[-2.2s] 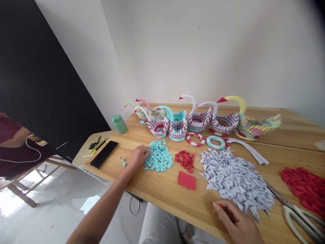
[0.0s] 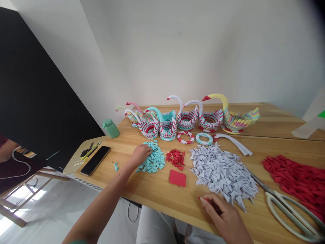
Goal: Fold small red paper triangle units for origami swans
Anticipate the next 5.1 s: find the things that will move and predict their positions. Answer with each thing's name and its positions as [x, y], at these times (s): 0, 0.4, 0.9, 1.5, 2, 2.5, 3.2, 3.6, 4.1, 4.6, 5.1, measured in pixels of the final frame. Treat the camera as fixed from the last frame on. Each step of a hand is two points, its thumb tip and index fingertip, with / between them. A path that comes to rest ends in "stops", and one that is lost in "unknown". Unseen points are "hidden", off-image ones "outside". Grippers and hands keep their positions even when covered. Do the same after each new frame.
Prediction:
small red paper piece: [201, 198] [201, 199] [200, 199] [202, 199] [196, 163] [193, 150] [191, 155] stops
left hand: [153, 153]/[154, 154] [148, 144]/[147, 147] [156, 158]/[157, 154] [149, 153]/[151, 153] [196, 167]/[194, 170] [190, 150]/[188, 153] [191, 154]/[190, 158] [192, 156]/[191, 157] [193, 155]/[189, 152] [191, 158]/[193, 158] [191, 157]/[193, 159]
right hand: [202, 199]/[203, 206] [202, 200]/[203, 207] [201, 201]/[202, 206] [204, 196]/[205, 205] [197, 163]/[200, 171] [198, 150]/[197, 157] [196, 154]/[193, 157] stops

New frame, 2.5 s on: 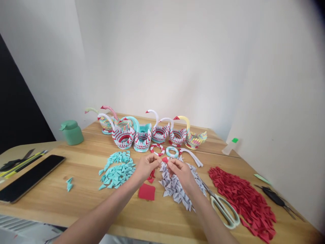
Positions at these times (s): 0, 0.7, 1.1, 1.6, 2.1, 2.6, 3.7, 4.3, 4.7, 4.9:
small red paper piece: [165, 160] [162, 165] [163, 167] [163, 165] [163, 166] [162, 167] [165, 168] [161, 165] [162, 168] [161, 168]
left hand: [163, 160]/[160, 164] [162, 164]/[161, 168] [163, 166]/[162, 167] [164, 165]/[160, 163] [162, 168]/[164, 168] [162, 167]/[163, 169] [161, 172]/[167, 163] [156, 165]/[159, 159] [158, 169]/[162, 161] [159, 170]/[163, 162]
right hand: [169, 161]/[167, 167] [166, 165]/[163, 167] [165, 166]/[163, 166] [166, 167]/[163, 165] [166, 167]/[163, 166] [166, 167]/[163, 166] [166, 169]/[164, 167] [168, 163]/[164, 163] [164, 168]/[161, 167] [163, 168]/[161, 167]

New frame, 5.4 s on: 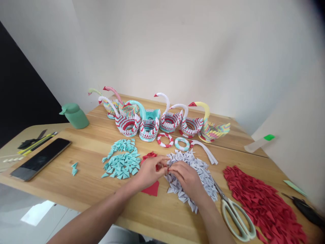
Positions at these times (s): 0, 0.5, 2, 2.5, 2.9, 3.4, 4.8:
small red paper piece: [167, 167] [167, 166] [170, 164] [175, 164] [172, 164] [169, 167] [168, 166]
left hand: [166, 169]/[170, 159] [165, 170]/[172, 160] [169, 167]/[173, 159] [172, 170]/[175, 169] [170, 166]/[173, 167] [168, 166]/[166, 170] [166, 165]/[167, 168]
right hand: [172, 170]/[167, 172] [172, 168]/[170, 171] [173, 164]/[171, 163] [178, 164]/[174, 155] [173, 166]/[169, 159] [172, 165]/[169, 165] [171, 166]/[168, 165]

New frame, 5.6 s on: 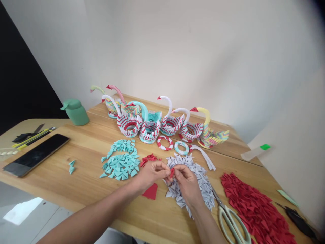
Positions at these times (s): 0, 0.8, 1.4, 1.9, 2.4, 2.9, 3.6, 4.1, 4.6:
small red paper piece: [172, 173] [173, 174] [170, 173] [170, 173] [171, 173] [171, 172] [171, 170] [169, 166] [171, 170]
left hand: [172, 173]/[170, 175] [173, 172]/[170, 176] [169, 171]/[169, 176] [168, 171]/[169, 176] [171, 169]/[171, 175] [173, 174]/[169, 175] [174, 170]/[170, 173] [172, 169]/[172, 166] [171, 171]/[173, 170]

